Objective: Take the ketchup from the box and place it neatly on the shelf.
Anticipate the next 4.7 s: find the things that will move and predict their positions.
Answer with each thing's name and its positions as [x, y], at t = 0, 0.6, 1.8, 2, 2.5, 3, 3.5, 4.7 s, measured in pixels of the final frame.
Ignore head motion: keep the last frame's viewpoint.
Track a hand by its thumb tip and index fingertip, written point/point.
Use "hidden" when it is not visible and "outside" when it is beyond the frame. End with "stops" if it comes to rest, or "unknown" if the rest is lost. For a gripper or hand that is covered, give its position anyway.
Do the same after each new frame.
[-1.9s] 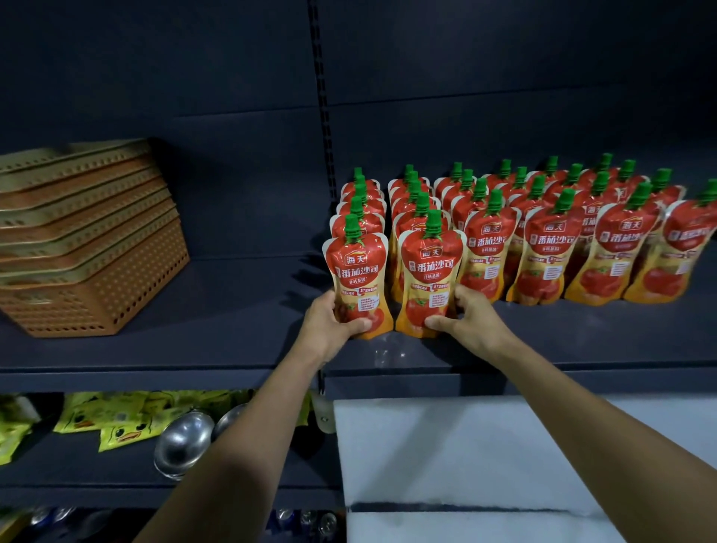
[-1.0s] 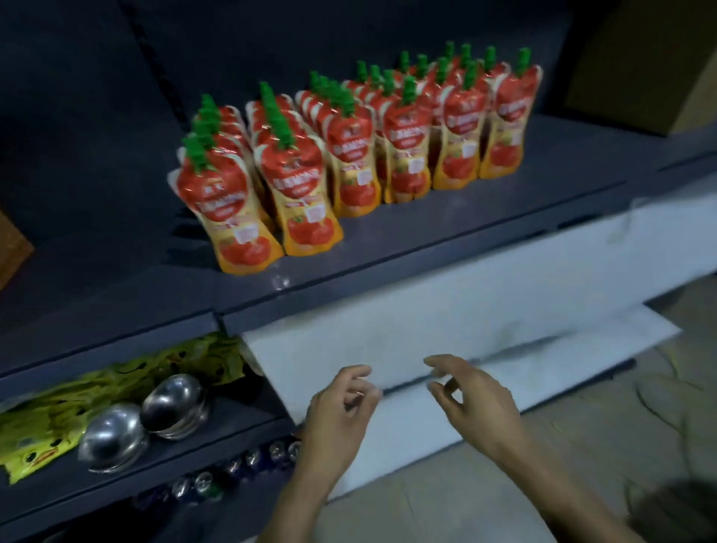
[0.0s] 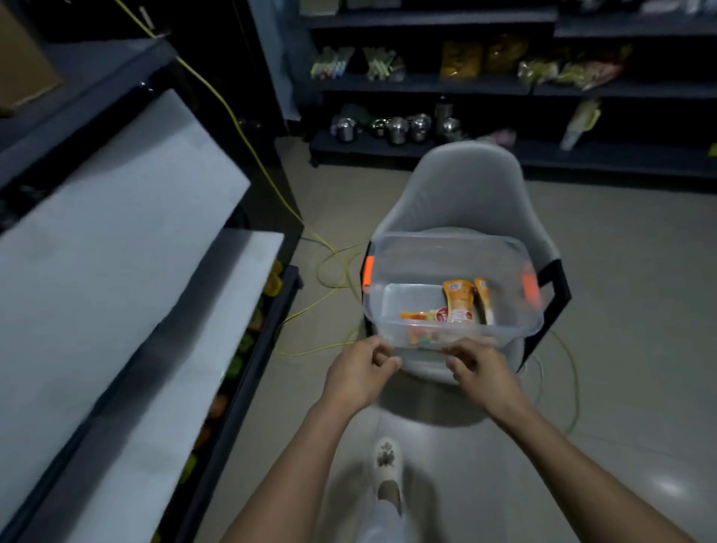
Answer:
ketchup pouch with green cap: [484, 301] [483, 288] [470, 277] [457, 267] [348, 302] [59, 384] outside hidden
ketchup pouch with green cap: [458, 302] [458, 302] [426, 280] [399, 286] [306, 342] [57, 436] outside outside
left hand: [400, 361]/[394, 355] [443, 297]/[444, 299] [426, 276]/[425, 275] [400, 280]/[396, 276] [307, 317]/[313, 315] [3, 413]/[28, 402] outside outside
right hand: [447, 361]/[441, 354] [479, 307]/[487, 302] [487, 285]/[482, 278] [478, 279]/[472, 270] [375, 266]/[377, 262] [75, 383]/[87, 370] outside unknown

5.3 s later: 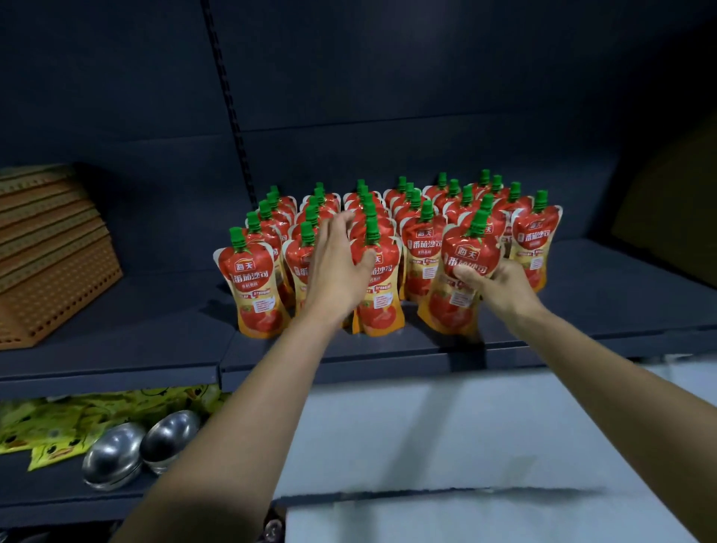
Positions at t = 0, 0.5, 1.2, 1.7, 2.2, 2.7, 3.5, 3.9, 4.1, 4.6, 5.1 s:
ketchup pouch with green cap: [462, 280] [446, 280] [437, 275] [441, 258] stops
left hand: [372, 248]/[352, 210] [374, 250]/[382, 228] [379, 245]/[377, 194] [460, 411]/[455, 362] outside unknown
right hand: [455, 266]/[452, 257] [448, 301]/[445, 279] [445, 303]/[451, 282] [523, 438]/[533, 407] outside unknown

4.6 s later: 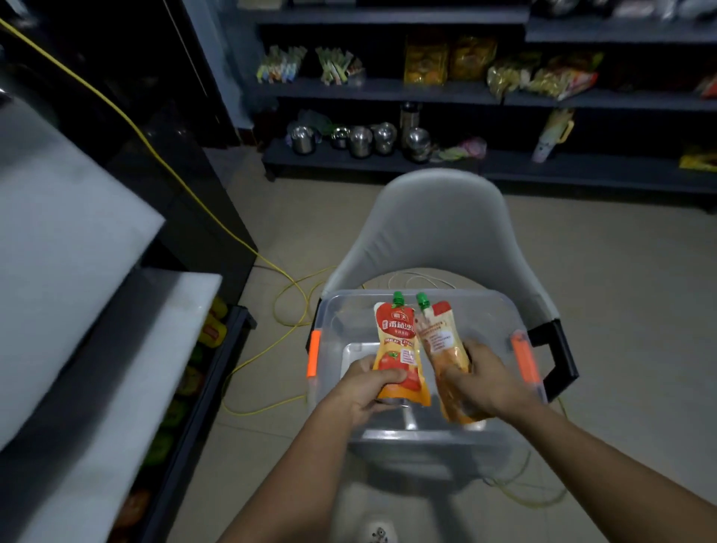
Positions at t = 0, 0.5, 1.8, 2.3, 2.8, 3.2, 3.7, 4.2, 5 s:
ketchup pouch with green cap: [448, 360] [388, 516] hidden hidden hidden hidden hidden hidden hidden
ketchup pouch with green cap: [400, 352] [330, 475] hidden hidden hidden hidden hidden hidden hidden
left hand: [409, 377]/[401, 367] [353, 464]/[359, 435] unknown
right hand: [439, 361]/[445, 354] [377, 434]/[335, 485] unknown

